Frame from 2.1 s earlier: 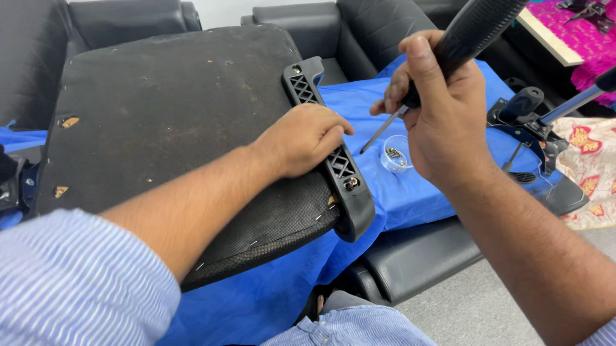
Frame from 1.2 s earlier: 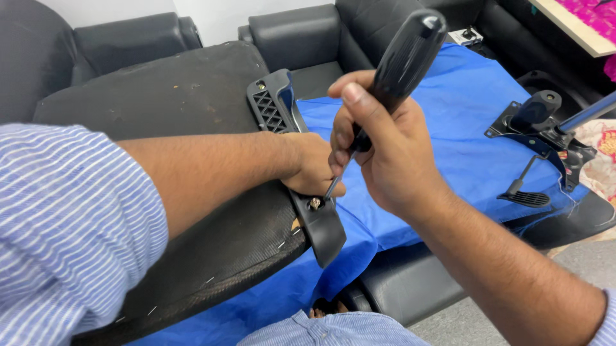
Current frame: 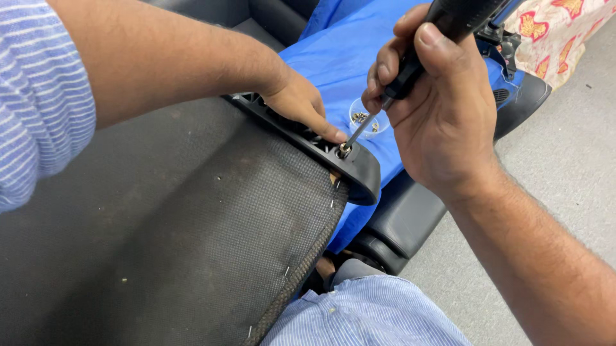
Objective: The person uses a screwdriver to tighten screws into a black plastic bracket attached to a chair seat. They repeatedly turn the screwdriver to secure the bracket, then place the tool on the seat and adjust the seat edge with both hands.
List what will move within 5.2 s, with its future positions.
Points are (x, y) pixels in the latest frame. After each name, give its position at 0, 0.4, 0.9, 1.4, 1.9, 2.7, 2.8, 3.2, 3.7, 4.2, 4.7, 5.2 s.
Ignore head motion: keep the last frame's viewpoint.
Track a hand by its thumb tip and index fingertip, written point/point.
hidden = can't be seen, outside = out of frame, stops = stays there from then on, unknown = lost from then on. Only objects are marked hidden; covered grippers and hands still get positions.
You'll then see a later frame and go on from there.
black-handled screwdriver: (424, 53) (430, 35) (437, 41) (436, 47) (342, 92) (308, 89) (308, 92) (310, 94) (312, 35) outside (209, 109) (259, 125)
black plastic lattice bracket: (294, 127) (306, 132) (298, 131) (303, 134) (291, 117) (291, 111) (291, 111) (292, 114) (299, 124) (299, 124) (295, 115) (307, 118)
left hand: (340, 143)/(321, 124) (308, 187)/(327, 126) (324, 176)/(314, 130) (325, 178)/(318, 132) (211, 47)/(199, 35) (265, 85)/(256, 54) (271, 117)/(268, 70) (276, 124)/(271, 77) (310, 76)/(299, 60) (290, 5)/outside (253, 115)/(236, 105) (319, 132)/(267, 109)
right hand: (437, 42)/(406, 41) (429, 42)/(403, 49) (426, 60)/(398, 51) (420, 63)/(396, 46) (316, 101)/(321, 110) (304, 103)/(305, 127) (305, 104)/(305, 127) (305, 105)/(304, 128) (322, 53)/(309, 48) (330, 6)/(310, 1) (308, 104)/(291, 141) (312, 109)/(294, 137)

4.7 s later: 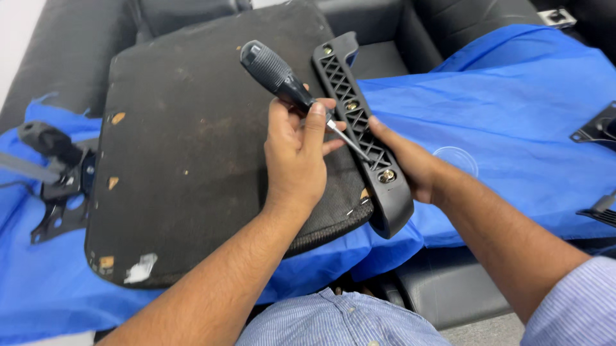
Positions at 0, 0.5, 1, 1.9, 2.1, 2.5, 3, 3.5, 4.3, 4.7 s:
black-handled screwdriver: (294, 91) (311, 109) (367, 110) (404, 94) (392, 98) (388, 100) (412, 79) (409, 86) (365, 84) (412, 85)
black plastic lattice bracket: (360, 127) (368, 133) (377, 160) (389, 190) (395, 207) (394, 205) (387, 173) (394, 189) (395, 198) (391, 176)
left hand: (319, 107)/(313, 97) (347, 130)/(324, 103) (404, 137)/(364, 108) (419, 132)/(411, 103) (433, 110)/(414, 113) (428, 87)/(411, 141) (449, 92)/(423, 135) (457, 81)/(417, 130) (391, 99)/(390, 111) (446, 114)/(416, 90)
right hand: (373, 121)/(348, 146) (375, 126)/(351, 144) (372, 123)/(348, 153) (362, 134)/(346, 153) (360, 136)/(348, 155) (360, 136)/(349, 153) (359, 125)/(345, 150) (361, 127)/(344, 152) (366, 116)/(348, 147) (357, 123)/(341, 152)

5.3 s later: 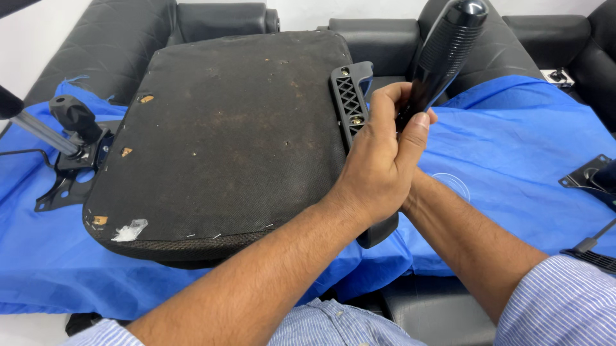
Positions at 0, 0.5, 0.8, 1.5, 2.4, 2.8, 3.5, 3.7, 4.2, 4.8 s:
black-handled screwdriver: (425, 88) (440, 93) (437, 85) (446, 98) (448, 93) (412, 89) (415, 86) (388, 86) (394, 89) (398, 85)
black plastic lattice bracket: (358, 130) (356, 119) (356, 122) (357, 124) (361, 127) (353, 116) (372, 146) (378, 161) (383, 172) (378, 168)
left hand: (429, 119)/(416, 96) (436, 127)/(425, 105) (421, 120)/(426, 96) (429, 131)/(429, 104) (433, 132)/(427, 108) (426, 115)/(410, 114) (430, 121)/(407, 112) (413, 124)/(396, 114) (403, 129)/(401, 109) (409, 120)/(395, 97)
right hand: (365, 131)/(351, 146) (360, 131)/(352, 145) (354, 133)/(350, 153) (355, 139)/(352, 155) (362, 137)/(359, 161) (371, 134)/(361, 153) (372, 120)/(347, 134) (374, 114)/(343, 139) (364, 124)/(347, 147) (369, 121)/(347, 146)

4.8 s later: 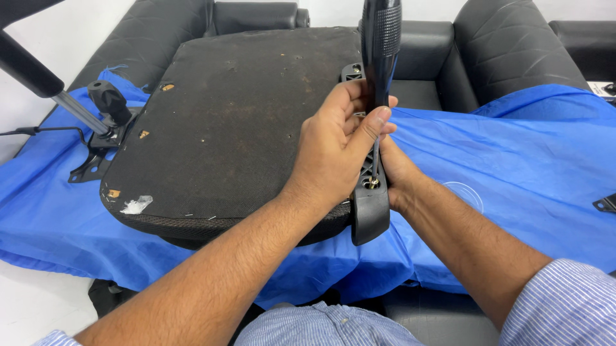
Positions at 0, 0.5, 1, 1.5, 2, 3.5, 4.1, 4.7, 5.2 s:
black-handled screwdriver: (379, 75) (387, 74) (382, 74) (380, 76) (375, 76) (381, 77) (373, 84) (381, 86) (370, 90)
left hand: (386, 109)/(379, 88) (402, 108)/(382, 88) (391, 111)/(377, 91) (378, 109)/(374, 87) (389, 112)/(379, 95) (396, 112)/(380, 93) (395, 115)/(380, 101) (390, 122)/(379, 101) (383, 123)/(379, 104)

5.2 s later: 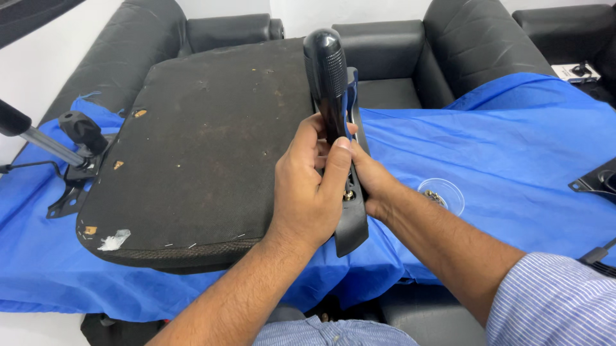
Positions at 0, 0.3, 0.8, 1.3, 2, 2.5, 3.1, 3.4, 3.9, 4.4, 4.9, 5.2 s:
black-handled screwdriver: (333, 108) (332, 107) (340, 97) (331, 104) (329, 99) (329, 104) (328, 105) (330, 105) (325, 104) (328, 103) (319, 110) (339, 104)
left hand: (348, 140)/(345, 119) (359, 137)/(342, 125) (353, 135)/(339, 113) (348, 136)/(342, 118) (344, 136)/(335, 115) (348, 135)/(336, 121) (336, 138)/(330, 116) (352, 139)/(331, 117) (337, 140)/(337, 117) (344, 137)/(331, 111) (348, 139)/(335, 125) (351, 141)/(338, 113)
right hand: (339, 128)/(316, 150) (334, 132)/(314, 145) (335, 133)/(319, 142) (336, 123)/(316, 135) (340, 130)/(317, 152) (337, 131)/(313, 151) (337, 129)/(313, 153) (336, 132)/(312, 151) (337, 136)/(316, 153) (342, 135)/(318, 149) (338, 134)/(315, 151) (339, 134)/(318, 156)

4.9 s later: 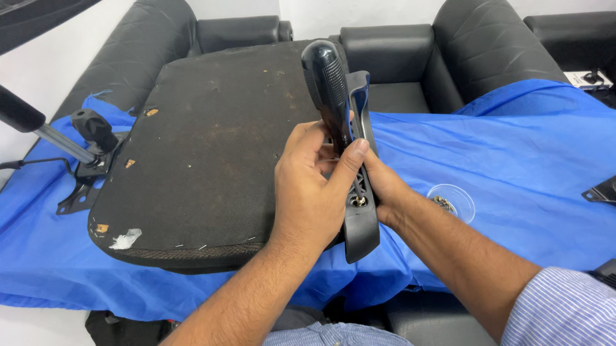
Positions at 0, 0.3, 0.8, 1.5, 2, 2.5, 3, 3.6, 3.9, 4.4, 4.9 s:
black-handled screwdriver: (336, 113) (356, 108) (347, 111) (351, 119) (353, 118) (345, 117) (345, 114) (323, 119) (339, 115) (334, 112) (340, 109)
black plastic lattice bracket: (361, 178) (361, 183) (360, 183) (361, 183) (361, 182) (357, 181) (360, 181) (352, 162) (357, 177) (357, 170) (357, 172)
left hand: (365, 143)/(350, 129) (368, 146)/(354, 117) (368, 143)/(349, 122) (370, 149)/(355, 131) (360, 154)/(355, 126) (368, 150)/(352, 133) (357, 149)/(351, 119) (341, 149)/(331, 119) (360, 146)/(339, 123) (349, 144)/(340, 123) (353, 145)/(337, 112)

